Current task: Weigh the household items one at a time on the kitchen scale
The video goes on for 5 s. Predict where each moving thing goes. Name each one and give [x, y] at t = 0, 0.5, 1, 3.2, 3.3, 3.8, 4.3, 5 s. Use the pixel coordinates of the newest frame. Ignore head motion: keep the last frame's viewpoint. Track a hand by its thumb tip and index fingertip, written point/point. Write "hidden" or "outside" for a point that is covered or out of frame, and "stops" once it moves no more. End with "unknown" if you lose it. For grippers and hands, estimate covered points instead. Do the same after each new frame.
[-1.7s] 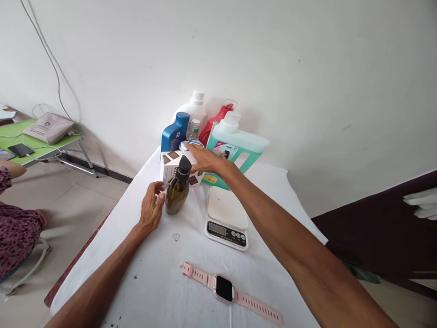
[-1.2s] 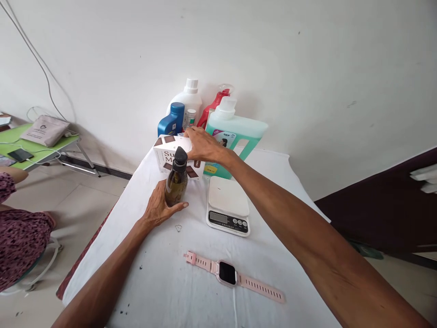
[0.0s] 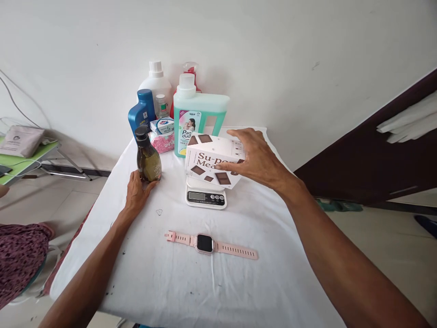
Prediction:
white Su-per Meal box: [213, 161] [217, 162] [217, 162] hidden [250, 121] [250, 105] stops
green detergent jug: [197, 118] [197, 118] [197, 118] [197, 118] [197, 118] [200, 118] [205, 117] [231, 116]
left hand: [156, 181]/[145, 178] [152, 178]/[135, 165] [147, 172]/[140, 173] stops
right hand: [214, 165]/[222, 136] [251, 166]/[246, 174] [243, 172]/[242, 176] unknown

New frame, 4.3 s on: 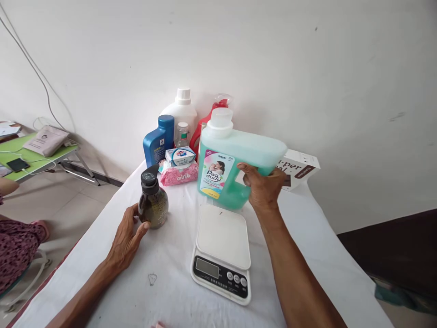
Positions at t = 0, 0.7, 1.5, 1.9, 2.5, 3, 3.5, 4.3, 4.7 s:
green detergent jug: [234, 167] [294, 209] [250, 215] [250, 215] [240, 200] [240, 200] [240, 200] [244, 209] [305, 197]
right hand: [235, 162]/[256, 179] [309, 205]/[332, 235] [278, 218]/[292, 237] [293, 239]/[290, 212] [282, 251]/[276, 252] [276, 254]/[271, 252] [275, 253]/[270, 253] [306, 211]/[299, 229] [396, 186]/[381, 219]

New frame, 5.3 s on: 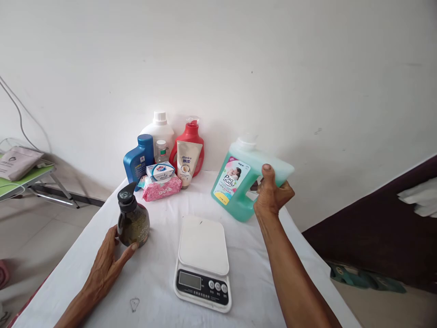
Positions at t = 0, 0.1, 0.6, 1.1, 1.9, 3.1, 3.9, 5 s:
green detergent jug: [244, 180] [240, 176] [226, 160] stops
beige Rejoice tube: [188, 161] [188, 161] [188, 161] [188, 161] [182, 167] [206, 228] [211, 215] [211, 215]
dark olive pump bottle: [133, 222] [133, 222] [133, 222] [133, 222] [132, 220] [131, 222] [139, 209] [144, 196]
left hand: [134, 241]/[126, 231] [134, 241]/[126, 231] [135, 241]/[128, 233] [134, 241]/[128, 233] [133, 241]/[127, 231] [136, 247]/[127, 240] [139, 233]/[132, 231] [143, 219]/[137, 216]
right hand: [264, 164]/[264, 178] [259, 159]/[258, 170] [235, 146]/[238, 155] [207, 151]/[232, 140] [190, 150]/[195, 156] [248, 227]/[232, 214] [232, 250]/[230, 251] [230, 249]/[230, 255]

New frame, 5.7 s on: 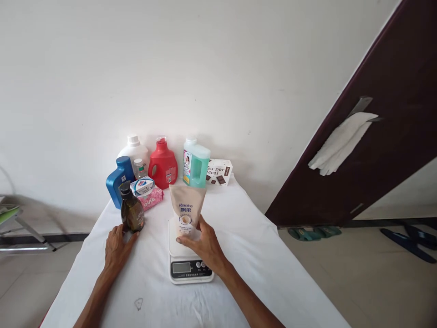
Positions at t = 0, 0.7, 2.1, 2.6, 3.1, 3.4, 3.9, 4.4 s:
beige Rejoice tube: [186, 210] [229, 184] [216, 170] stops
red OMO detergent jug: [163, 165] [163, 165] [163, 165] [168, 170] [173, 175] [176, 179] [188, 174] [194, 202]
right hand: [179, 238]/[186, 220] [206, 204]/[214, 199] [156, 169]/[158, 173] unknown

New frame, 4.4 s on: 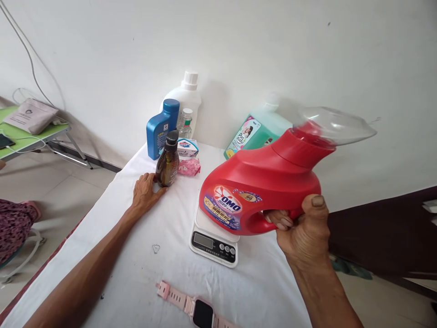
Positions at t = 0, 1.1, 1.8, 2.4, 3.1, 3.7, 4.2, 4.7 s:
red OMO detergent jug: [263, 187] [249, 191] [249, 191] [248, 191] [327, 194] [314, 180] stops
right hand: [309, 191]/[297, 217] [253, 222]/[253, 237] [250, 222]/[253, 236] [292, 201]/[279, 216] [396, 200]/[367, 229] [371, 179]/[339, 198] [308, 162]/[299, 166] [180, 162]/[185, 136]

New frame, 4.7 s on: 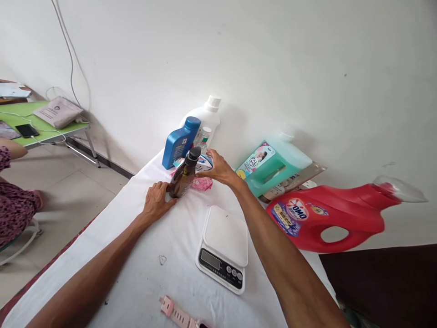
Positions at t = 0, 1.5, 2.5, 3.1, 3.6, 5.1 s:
white and blue soap box: [203, 163] [227, 236] [227, 236] [227, 236] [229, 233] [279, 212]
left hand: [174, 198]/[171, 190] [174, 198]/[169, 190] [176, 198]/[169, 190] [208, 219]/[193, 196] [226, 248]/[230, 214] [268, 219]/[268, 199]
right hand: [194, 175]/[202, 151] [292, 259]/[278, 265] [279, 251]/[271, 269] [283, 251]/[274, 268] [286, 253]/[277, 270] [289, 252]/[278, 268]

